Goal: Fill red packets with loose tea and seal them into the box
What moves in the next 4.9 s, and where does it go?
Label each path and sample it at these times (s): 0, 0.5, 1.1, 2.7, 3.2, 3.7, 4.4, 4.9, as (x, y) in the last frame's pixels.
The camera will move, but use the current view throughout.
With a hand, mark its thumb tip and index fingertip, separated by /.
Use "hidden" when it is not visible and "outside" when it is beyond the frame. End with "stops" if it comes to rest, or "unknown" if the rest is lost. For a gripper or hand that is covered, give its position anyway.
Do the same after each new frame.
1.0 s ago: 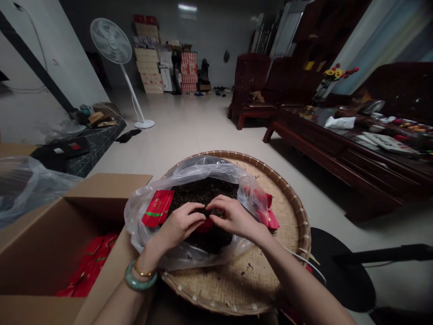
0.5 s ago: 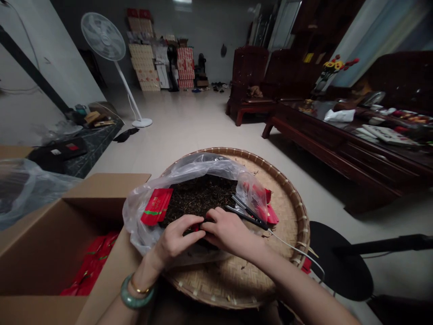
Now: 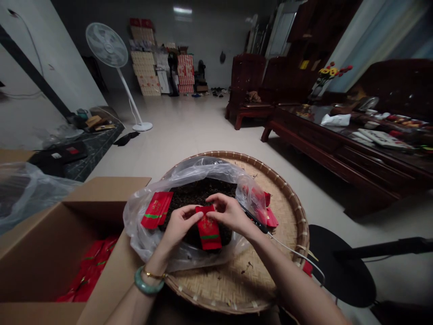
red tea packet with green stripe: (209, 228) (209, 224) (207, 233) (211, 246) (208, 232) stops
black handheld heat sealer with white cord: (254, 219) (254, 219) (254, 219) (254, 219) (245, 211) (245, 215) (222, 218) (229, 217)
left hand: (203, 212)/(203, 208) (206, 218)/(202, 220) (206, 219)/(205, 216) (222, 253)/(220, 245) (220, 233)/(216, 226) (219, 236)/(216, 226) (221, 243)/(217, 234) (223, 240)/(218, 232)
right hand: (206, 214)/(205, 205) (211, 214)/(217, 222) (212, 222)/(217, 227) (207, 223)/(209, 228) (229, 208)/(231, 197) (238, 217)/(233, 204) (220, 223)/(213, 220) (225, 221)/(219, 212)

